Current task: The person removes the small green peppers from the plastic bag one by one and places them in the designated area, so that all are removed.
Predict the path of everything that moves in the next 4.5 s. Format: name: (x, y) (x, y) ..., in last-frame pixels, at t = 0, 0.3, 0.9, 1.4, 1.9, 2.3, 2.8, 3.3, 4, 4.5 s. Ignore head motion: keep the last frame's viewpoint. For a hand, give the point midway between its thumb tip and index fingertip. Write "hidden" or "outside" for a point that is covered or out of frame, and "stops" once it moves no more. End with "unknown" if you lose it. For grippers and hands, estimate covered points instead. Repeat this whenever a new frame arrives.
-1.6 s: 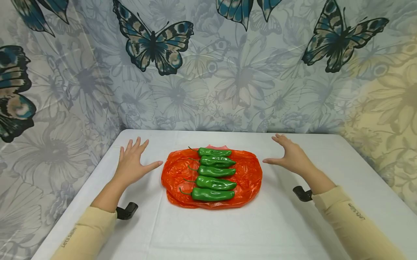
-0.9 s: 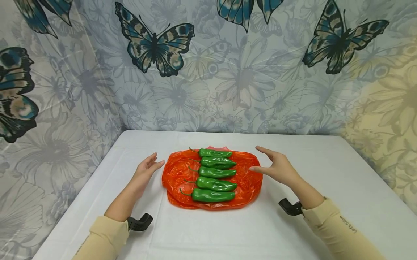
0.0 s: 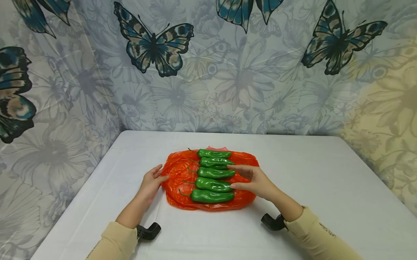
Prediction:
green pepper: (212, 196) (212, 196) (212, 196) (212, 196) (212, 196) (212, 196) (211, 196) (211, 196) (211, 195) (213, 187)
right hand: (235, 177) (227, 182) (219, 186) (217, 191) (222, 196) (224, 199) (224, 200) (225, 199) (226, 195) (227, 188)

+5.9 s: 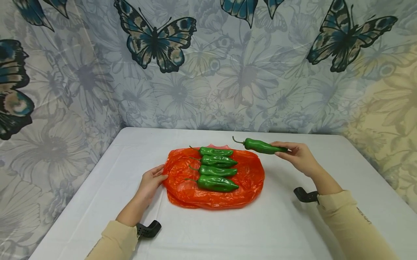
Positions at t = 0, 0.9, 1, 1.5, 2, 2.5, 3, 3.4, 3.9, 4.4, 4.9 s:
green pepper: (264, 147) (283, 143) (284, 143) (284, 148) (283, 150) stops
right hand: (280, 150) (298, 144) (298, 145) (297, 150) (296, 152) (295, 152) (293, 151) (293, 152) (295, 148) (286, 149) (274, 151)

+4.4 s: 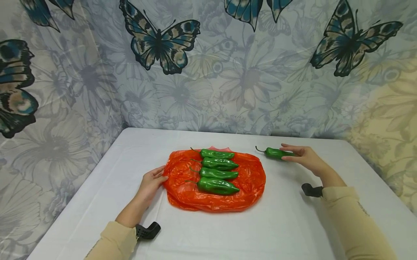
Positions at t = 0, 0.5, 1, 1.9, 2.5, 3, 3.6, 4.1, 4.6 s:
right hand: (288, 153) (276, 154) (260, 157) (229, 168) (222, 171) (220, 177) (222, 183) (222, 188) (221, 190)

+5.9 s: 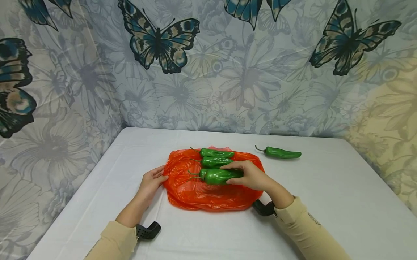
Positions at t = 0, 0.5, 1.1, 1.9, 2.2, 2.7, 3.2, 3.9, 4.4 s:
green pepper: (223, 176) (239, 167) (265, 160) (283, 160) (288, 160) (288, 162) (288, 164) stops
right hand: (229, 177) (245, 168) (270, 160) (289, 161) (293, 160) (293, 163) (293, 164) stops

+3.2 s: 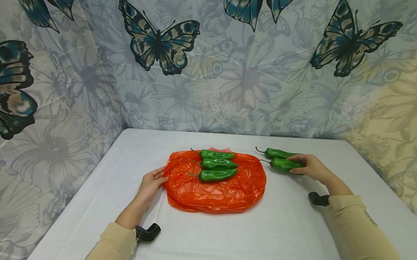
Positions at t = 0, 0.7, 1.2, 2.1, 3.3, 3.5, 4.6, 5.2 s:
right hand: (294, 166) (292, 168) (294, 169) (289, 160) (253, 156) (250, 153) (227, 155) (228, 166)

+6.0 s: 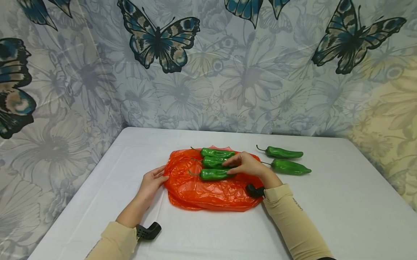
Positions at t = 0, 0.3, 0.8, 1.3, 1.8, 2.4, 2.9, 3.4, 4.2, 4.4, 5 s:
green pepper: (218, 174) (218, 174) (218, 174) (219, 175) (218, 176) (219, 171) (223, 165) (231, 158) (255, 163) (262, 166) (282, 174)
right hand: (231, 170) (232, 166) (231, 172) (232, 175) (231, 175) (232, 168) (239, 162) (248, 154) (272, 160) (279, 164) (300, 172)

